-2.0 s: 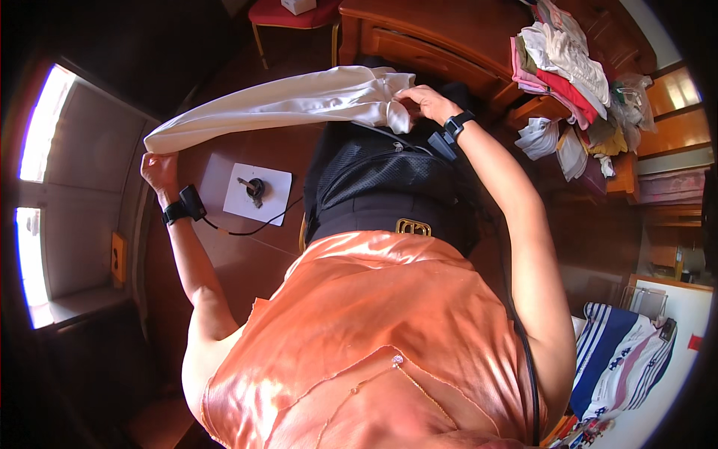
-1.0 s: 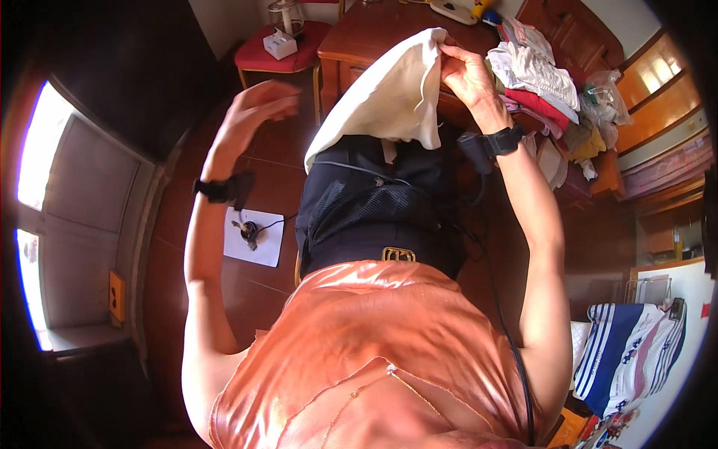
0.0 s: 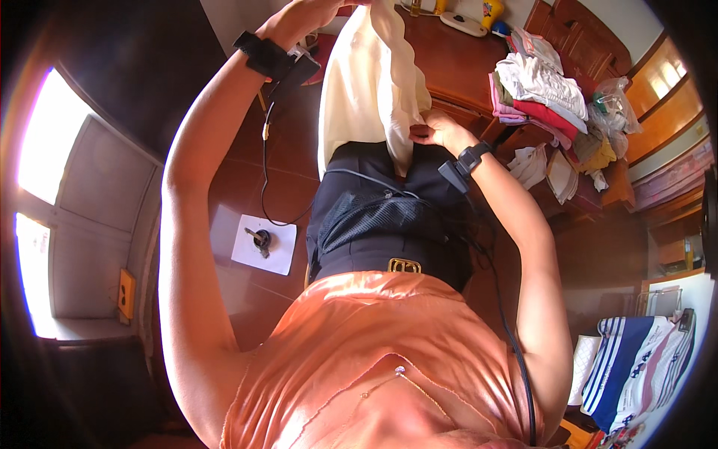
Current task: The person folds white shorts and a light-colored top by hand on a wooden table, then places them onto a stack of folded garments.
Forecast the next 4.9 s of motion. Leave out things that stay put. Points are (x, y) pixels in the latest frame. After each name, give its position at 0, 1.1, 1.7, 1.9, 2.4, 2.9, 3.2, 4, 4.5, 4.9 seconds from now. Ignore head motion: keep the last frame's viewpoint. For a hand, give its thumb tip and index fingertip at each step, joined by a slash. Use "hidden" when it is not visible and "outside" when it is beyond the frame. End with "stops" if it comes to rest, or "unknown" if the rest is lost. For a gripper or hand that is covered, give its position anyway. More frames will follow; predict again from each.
white shorts: (368, 90) (385, 59) (395, 66) (401, 67) (399, 76) (383, 79) (387, 80) (400, 130) (393, 95) (381, 76)
left hand: outside outside outside outside (291, 11)/(306, 10) (287, 6)/(301, 8) (274, 33)/(285, 18) (410, 46)/(429, 42) (401, 7)/outside outside
right hand: (412, 111)/(408, 109) (512, 6)/(515, 8) (505, 21)/(510, 21) (511, 27)/(508, 25) (523, 48)/(517, 40) (511, 53)/(501, 48) (530, 58)/(526, 55) (465, 40)/(449, 42) (459, 70)/(449, 66) (407, 146)/(400, 138)

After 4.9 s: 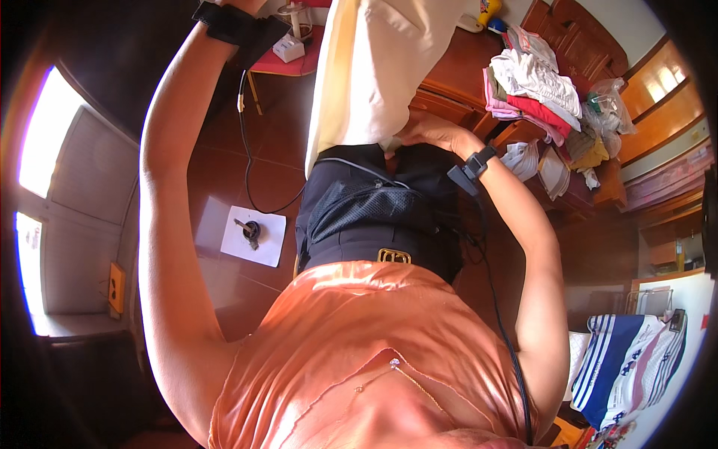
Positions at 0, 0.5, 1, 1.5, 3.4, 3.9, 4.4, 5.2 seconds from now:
white shorts: (376, 65) (349, 52) (356, 44) (408, 14) (462, 60) (392, 21) outside (406, 55)
right hand: (399, 137)/(392, 129) (394, 92)/(376, 105) (452, 21)/(439, 14) (516, 0)/outside (520, 23)/(518, 24) (450, 28)/(448, 33) outside (448, 103)/(445, 94)

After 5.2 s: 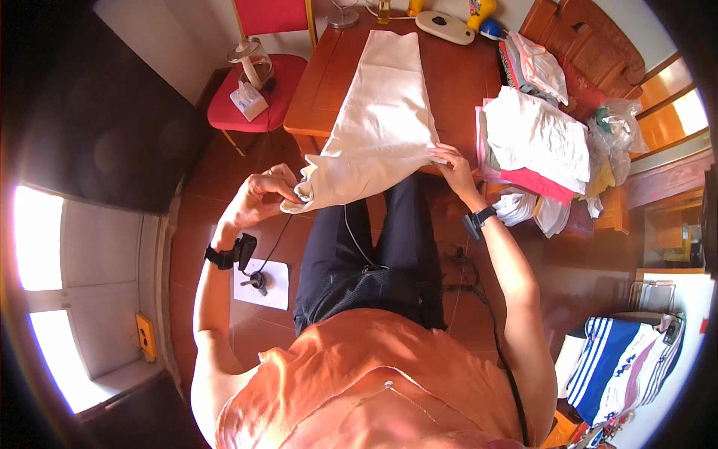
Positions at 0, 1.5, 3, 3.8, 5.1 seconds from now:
white shorts: (379, 126) (388, 87) (389, 77) (391, 101) (401, 96)
left hand: (293, 207)/(298, 199) (349, 116)/(340, 111) (345, 86)/(338, 85) (320, 6)/outside (375, 28)/(372, 30)
right hand: (435, 159)/(432, 150) (440, 107)/(446, 97) (435, 101)/(435, 86) (491, 30)/outside (443, 41)/(449, 38)

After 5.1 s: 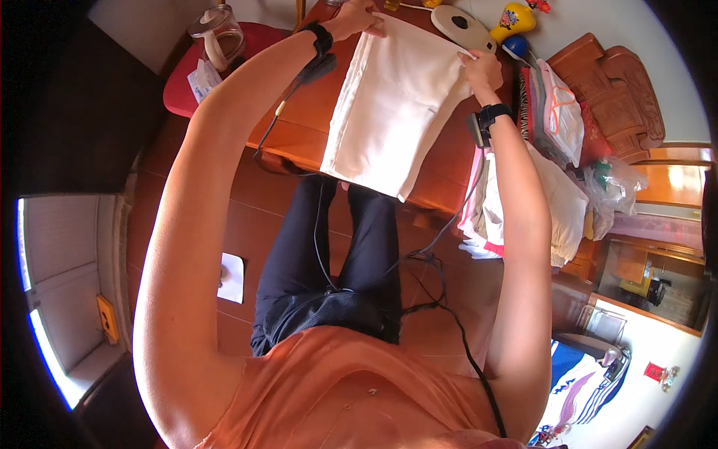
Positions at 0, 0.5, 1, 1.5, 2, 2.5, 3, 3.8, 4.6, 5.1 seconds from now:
white shorts: (393, 107) (390, 109) (385, 127) (389, 133) (388, 131) (379, 133) (380, 130) (374, 120) (368, 120) (389, 141)
left hand: (381, 16)/(377, 17) (375, 19)/(378, 20) (330, 109)/(336, 102) (325, 153)/(329, 148) (376, 113)/(371, 84) (371, 112)/(353, 79) (377, 121)/(377, 87) (349, 103)/(342, 75) (343, 122)/(351, 124) (373, 150)/(387, 138)
right hand: (462, 52)/(470, 50) (455, 59)/(455, 56) (435, 147)/(431, 138) (423, 182)/(423, 169) (390, 121)/(407, 97) (393, 127)/(425, 108) (385, 131)/(395, 107) (426, 132)/(448, 131) (400, 132)/(426, 132) (429, 166)/(420, 155)

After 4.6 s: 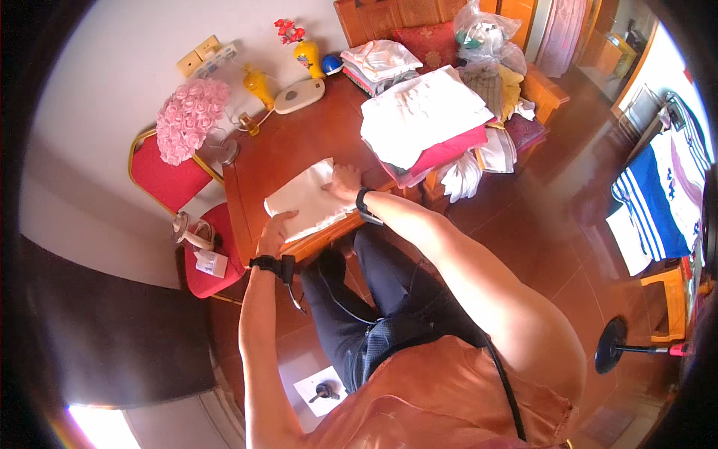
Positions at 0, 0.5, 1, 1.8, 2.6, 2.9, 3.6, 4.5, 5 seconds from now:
white shorts: (309, 200) (315, 197) (386, 150) (426, 105) stops
left hand: (288, 214)/(295, 211) (289, 205)/(297, 194) (351, 171)/(357, 153) (406, 118)/(410, 117) (355, 165)/(355, 162) (377, 144)/(371, 135) (459, 103)/(448, 84) (454, 95)/(439, 79) (449, 99)/(439, 78)
right hand: (322, 186)/(337, 169) (337, 182)/(334, 183) (416, 105)/(410, 100) (446, 72)/(445, 74) (429, 111)/(429, 93) (443, 158)/(445, 137) (478, 180)/(475, 176) (484, 129)/(483, 131) (480, 126)/(479, 129)

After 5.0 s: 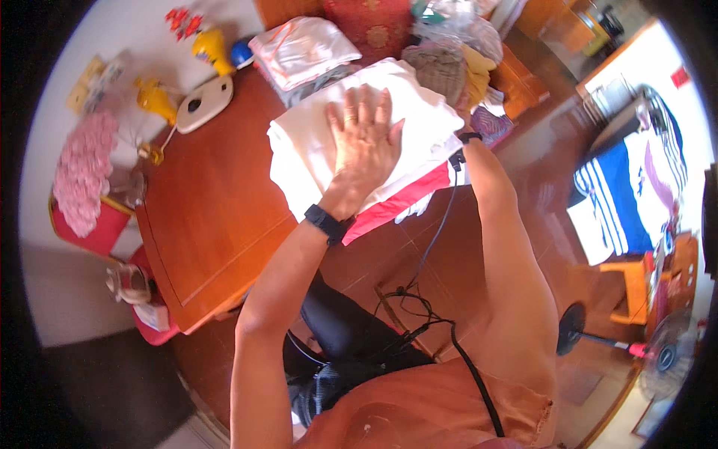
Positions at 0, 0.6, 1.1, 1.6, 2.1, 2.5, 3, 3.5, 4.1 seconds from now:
light striped top: (435, 72) (462, 157) (515, 200) (367, 318) (302, 323) (267, 310) (231, 318) (241, 382) (291, 377)
left hand: (399, 119)/(385, 86) (391, 114)/(378, 82) (420, 210)/(425, 171) (340, 298)/(342, 268) (249, 347)/(242, 326) (210, 342)/(210, 328) (143, 401)/(124, 375) outside/(209, 439) outside/(286, 435)
right hand: (434, 125)/(432, 127) (487, 126)/(482, 124) (555, 201)/(558, 191) (447, 302)/(438, 300) (429, 262)/(400, 262) (384, 261)/(357, 263) (390, 307)/(356, 316) (365, 297)/(343, 295) (371, 274)/(354, 289)

